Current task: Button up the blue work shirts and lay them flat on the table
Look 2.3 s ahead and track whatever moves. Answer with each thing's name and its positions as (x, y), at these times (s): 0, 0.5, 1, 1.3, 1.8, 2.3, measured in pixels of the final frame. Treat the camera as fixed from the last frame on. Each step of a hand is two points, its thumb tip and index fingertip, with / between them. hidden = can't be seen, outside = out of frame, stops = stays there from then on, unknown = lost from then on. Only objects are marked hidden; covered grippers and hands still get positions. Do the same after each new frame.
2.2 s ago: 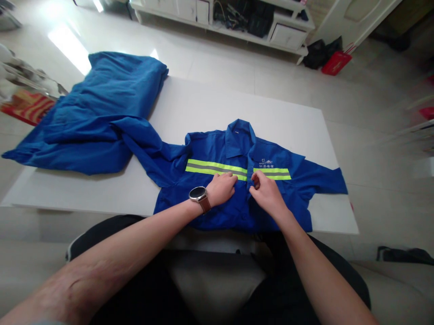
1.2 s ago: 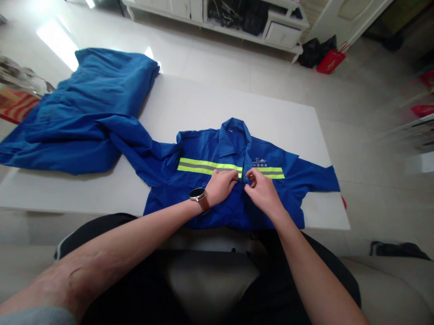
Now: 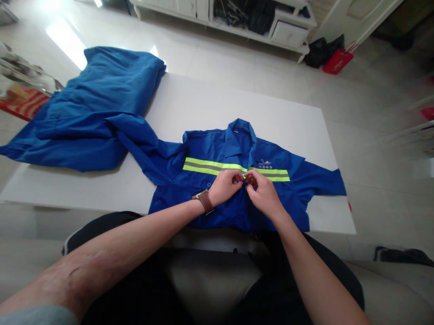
left hand: (240, 183)/(244, 184) (246, 181)/(244, 183) (243, 180)/(239, 179) (243, 180)/(239, 177) (243, 184)/(240, 176) (235, 171)/(235, 169)

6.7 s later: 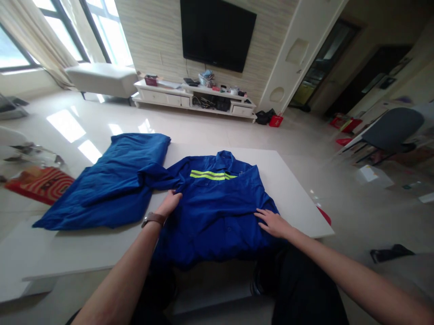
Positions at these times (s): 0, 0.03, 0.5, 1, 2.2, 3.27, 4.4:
right hand: (259, 221)/(253, 213) (259, 221)/(253, 213) (255, 220)/(252, 212) (253, 221)/(250, 213) (254, 222)/(251, 215) (250, 204)/(247, 198) (249, 203)/(246, 196)

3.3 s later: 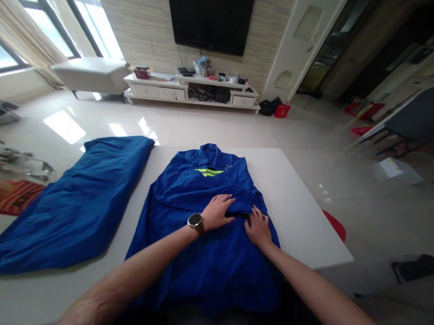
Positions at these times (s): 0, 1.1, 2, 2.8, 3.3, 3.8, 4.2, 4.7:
dark blue work shirt with reflective stripe: (207, 224) (211, 229) (212, 213) (210, 214) outside (218, 243) (214, 226) (214, 214)
right hand: (247, 220)/(244, 211) (245, 219)/(242, 209) (244, 207)/(243, 205) (270, 249)/(272, 251) outside/(339, 321) (307, 184)/(294, 181) (255, 267)/(244, 240) (242, 249)/(241, 226)

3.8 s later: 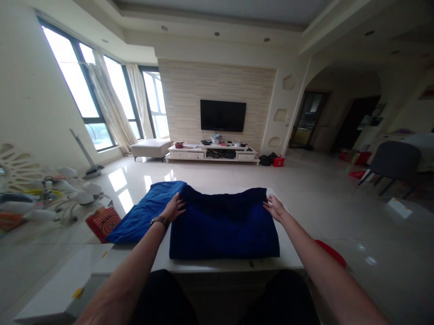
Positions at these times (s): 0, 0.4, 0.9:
dark blue work shirt with reflective stripe: (224, 226) (223, 235) (223, 229)
left hand: (180, 194)/(183, 195) (199, 257)/(199, 244) (182, 247)/(176, 238)
right hand: (267, 196)/(263, 196) (252, 268)/(245, 249) (243, 255)/(243, 240)

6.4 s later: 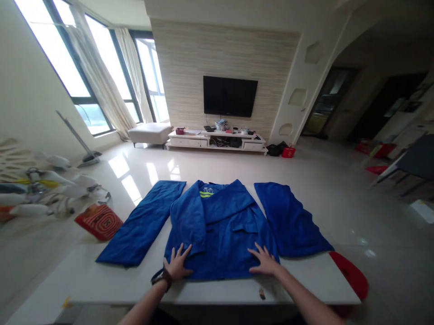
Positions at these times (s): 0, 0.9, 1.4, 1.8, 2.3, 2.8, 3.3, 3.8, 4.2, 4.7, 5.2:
blue work shirt with flap pockets: (218, 233) (222, 255) (223, 258) (224, 256) (226, 251) (225, 250) (225, 250) (227, 253) (229, 257) (229, 260) (229, 260)
right hand: (253, 266)/(249, 246) (207, 266)/(203, 253) unknown

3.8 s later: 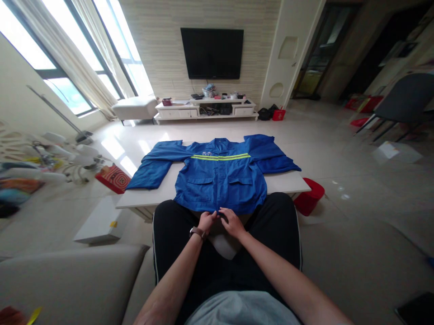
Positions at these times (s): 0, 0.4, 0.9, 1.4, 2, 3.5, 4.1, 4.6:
left hand: (219, 210)/(216, 215) (225, 214)/(221, 220) (227, 215)/(222, 220) (227, 216)/(222, 224) (228, 215)/(224, 222) (227, 215)/(222, 224) (227, 218)/(223, 223) (223, 214)/(220, 221)
right hand: (223, 219)/(217, 212) (228, 212)/(224, 212) (228, 214)/(225, 215) (229, 211)/(226, 212) (227, 213)/(224, 215) (227, 212)/(226, 214) (227, 209)/(227, 214) (234, 206)/(233, 210)

